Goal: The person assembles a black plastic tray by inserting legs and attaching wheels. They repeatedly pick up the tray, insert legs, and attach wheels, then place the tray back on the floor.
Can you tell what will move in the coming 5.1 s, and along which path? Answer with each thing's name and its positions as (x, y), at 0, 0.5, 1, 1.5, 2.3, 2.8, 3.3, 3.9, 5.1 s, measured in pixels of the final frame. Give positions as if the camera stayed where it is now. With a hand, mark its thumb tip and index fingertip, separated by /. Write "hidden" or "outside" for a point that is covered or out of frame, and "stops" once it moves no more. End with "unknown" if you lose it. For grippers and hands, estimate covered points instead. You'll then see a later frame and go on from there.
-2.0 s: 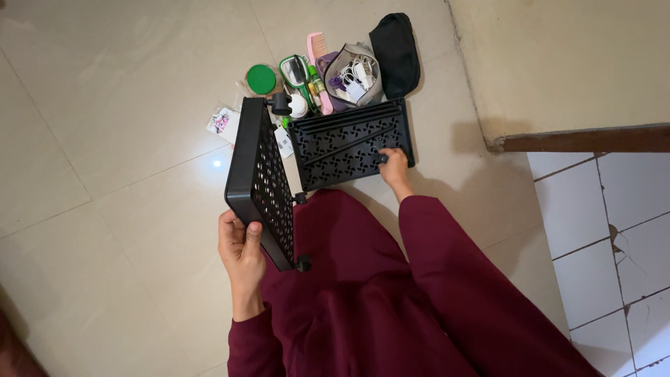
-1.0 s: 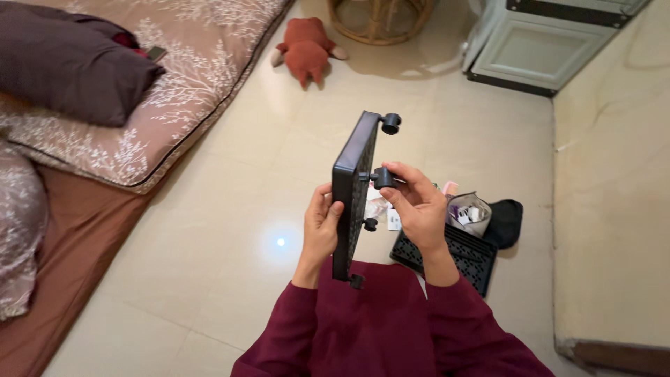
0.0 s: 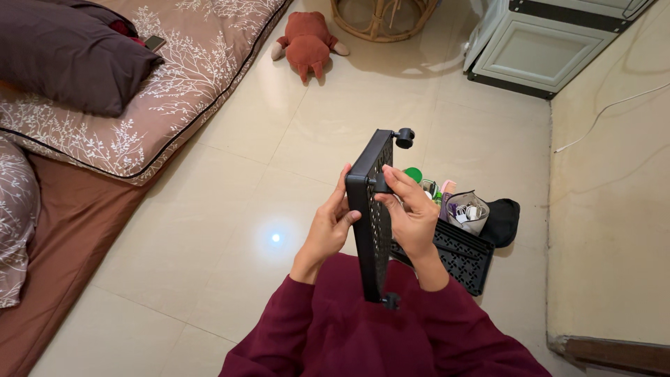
black perforated tray with wheels: (371, 213) (338, 174) (363, 192) (320, 201) (309, 235) (310, 228) stops
black caster wheel: (382, 182) hidden hidden hidden hidden hidden hidden (353, 241) (353, 241)
black plastic leg tube: (436, 268) (436, 268) (436, 268) (436, 268) (436, 268) (436, 268) (436, 268) (434, 272) (406, 190)
left hand: (358, 213)/(345, 165) (366, 221)/(401, 206) (283, 183)/(283, 169) (255, 220)/(257, 213) (267, 257)/(267, 254) (269, 245)/(260, 240) (369, 222)/(371, 214) (409, 271)/(417, 260) (329, 223)/(327, 214)
right hand: (380, 192)/(386, 172) (418, 172)/(400, 163) (435, 211)/(434, 192) (385, 196)/(381, 187) (355, 234)/(354, 228) (368, 226)/(369, 220) (458, 236)/(460, 228) (447, 276)/(445, 267) (394, 190)/(396, 189)

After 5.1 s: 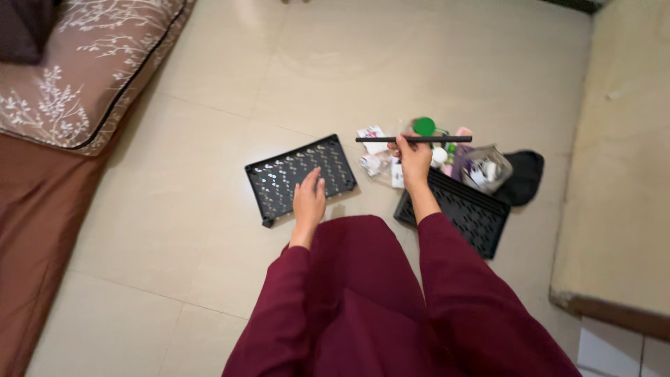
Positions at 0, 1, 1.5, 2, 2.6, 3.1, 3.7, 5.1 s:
black plastic leg tube: (415, 139) (335, 120) stops
black plastic leg tube: (455, 193) (455, 193) (455, 193) (455, 193) (455, 193) (459, 200) (410, 172) (364, 180)
left hand: (322, 180)/(319, 168) (299, 168)/(312, 165) (298, 165)/(315, 159) (389, 175)/(406, 173) (423, 194)/(425, 199) (404, 192)/(410, 194) (306, 197)/(321, 190) (305, 192)/(319, 188)
right hand: (400, 137)/(401, 135) (332, 133)/(335, 129) (365, 147)/(363, 144) (481, 194)/(479, 188) (461, 207)/(461, 198) (457, 204)/(462, 198) (404, 170)/(407, 167) (385, 189)/(386, 180)

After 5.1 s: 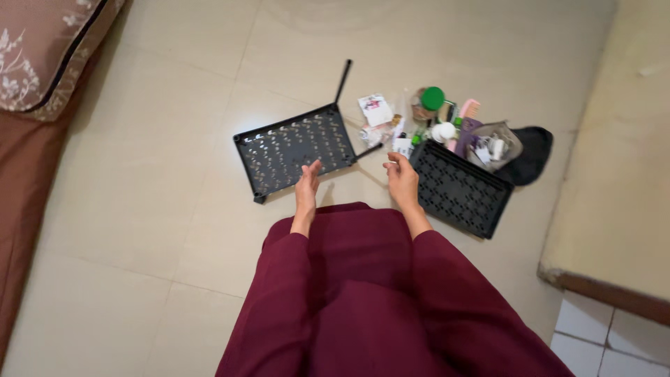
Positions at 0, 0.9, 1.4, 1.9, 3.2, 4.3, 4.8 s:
black plastic leg tube: (467, 166) (467, 166) (458, 172) (370, 186) (249, 202) (236, 208) (236, 208)
left hand: (302, 169)/(316, 163) (416, 190)/(422, 177) (409, 182)/(413, 168) (299, 218)/(299, 197) (243, 217)/(259, 208) (309, 185)/(327, 177) (392, 176)/(404, 176)
right hand: (390, 164)/(391, 155) (462, 184)/(469, 172) (466, 181)/(467, 172) (368, 193)/(372, 185) (248, 206)/(248, 200) (397, 191)/(397, 185) (459, 186)/(462, 177)

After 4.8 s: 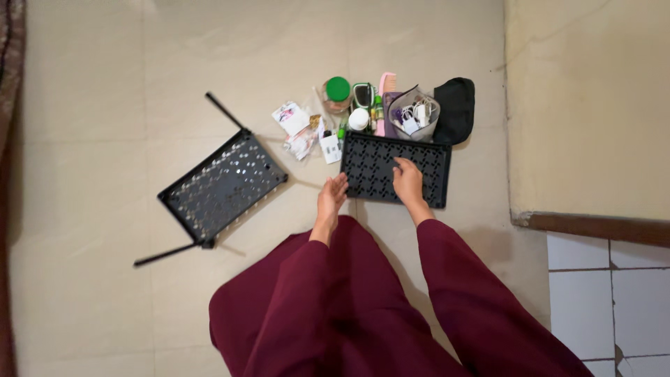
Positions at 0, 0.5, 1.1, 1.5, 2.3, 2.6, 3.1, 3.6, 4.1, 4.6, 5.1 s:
black plastic leg tube: (396, 143) (396, 143) (391, 162) (372, 109) (151, 188) (144, 192) (134, 199) (123, 215) (107, 207) stops
black perforated tray: (395, 170) (395, 170) (395, 170) (395, 170) (395, 170) (395, 170) (395, 170) (395, 170) (395, 170) (395, 170) (388, 183)
left hand: (328, 178)/(343, 174) (344, 177)/(353, 179) (329, 178)/(342, 175) (239, 179)/(265, 163) (131, 266)/(153, 241) (158, 249)/(180, 229) (162, 249)/(187, 229) (152, 258)/(177, 234) (61, 265)/(92, 215) (333, 175)/(338, 167) (342, 187)/(328, 177)
right hand: (396, 167)/(396, 157) (383, 160)/(379, 149) (388, 168)/(389, 162) (364, 123)/(370, 114) (150, 187)/(152, 184) (144, 192)/(145, 187) (134, 200)/(136, 195) (135, 214)/(125, 201) (243, 172)/(232, 163) (439, 183)/(441, 175) (439, 193)/(442, 190)

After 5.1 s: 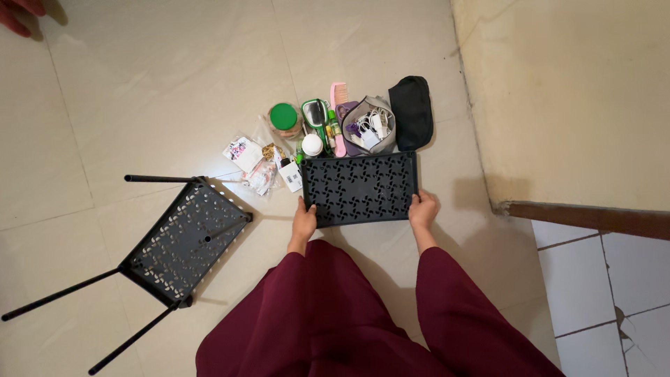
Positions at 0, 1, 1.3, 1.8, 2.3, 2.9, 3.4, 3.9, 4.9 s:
black plastic leg tube: (131, 340) (131, 340) (131, 340) (131, 340) (131, 340) (131, 340) (126, 350) (118, 355) hidden
black plastic leg tube: (61, 294) (61, 294) (61, 294) (61, 294) (61, 294) (61, 294) (61, 294) (61, 294) (39, 289)
black perforated tray: (360, 190) (167, 193) (49, 283) (93, 270) (104, 259) (114, 254) (132, 245) (89, 288) (74, 279)
left hand: (313, 204)/(298, 194) (74, 295)/(53, 265) outside (48, 361)/(30, 342) (62, 347)/(44, 328) (71, 340)/(55, 322) (147, 337)/(131, 315) (134, 336)/(125, 330) (24, 299)/(19, 284)
right hand: (415, 191)/(417, 187) (294, 150)/(293, 131) (157, 195)/(153, 178) (170, 201)/(167, 186) (177, 195)/(174, 184) (186, 194)/(182, 181) (104, 365)/(78, 359) (100, 375)/(86, 374) outside

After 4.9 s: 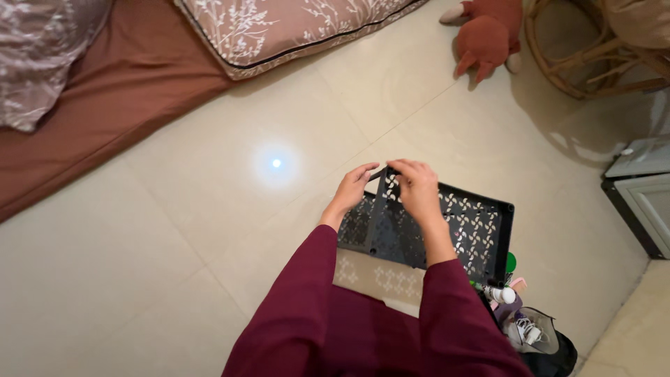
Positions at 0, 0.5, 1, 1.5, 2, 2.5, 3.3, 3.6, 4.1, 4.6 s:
black perforated tray: (442, 224) (441, 233) (455, 229) (455, 229) (441, 215) (438, 217) (446, 214) (447, 218) (444, 208) (440, 209)
left hand: (370, 172)/(377, 165) (380, 178)/(386, 175) (388, 150)/(392, 138) (498, 188)/(496, 184) (490, 190)/(477, 189) (490, 195)/(480, 192) (483, 273)/(492, 260) (473, 264)/(482, 247) (386, 207)/(373, 177) (392, 207)/(376, 180)
right hand: (398, 176)/(392, 163) (396, 175)/(388, 166) (438, 193)/(442, 177) (492, 221)/(492, 213) (470, 200)/(463, 192) (468, 204)/(463, 194) (441, 267)/(440, 259) (455, 262)/(455, 252) (477, 232)/(497, 219) (493, 244)/(506, 231)

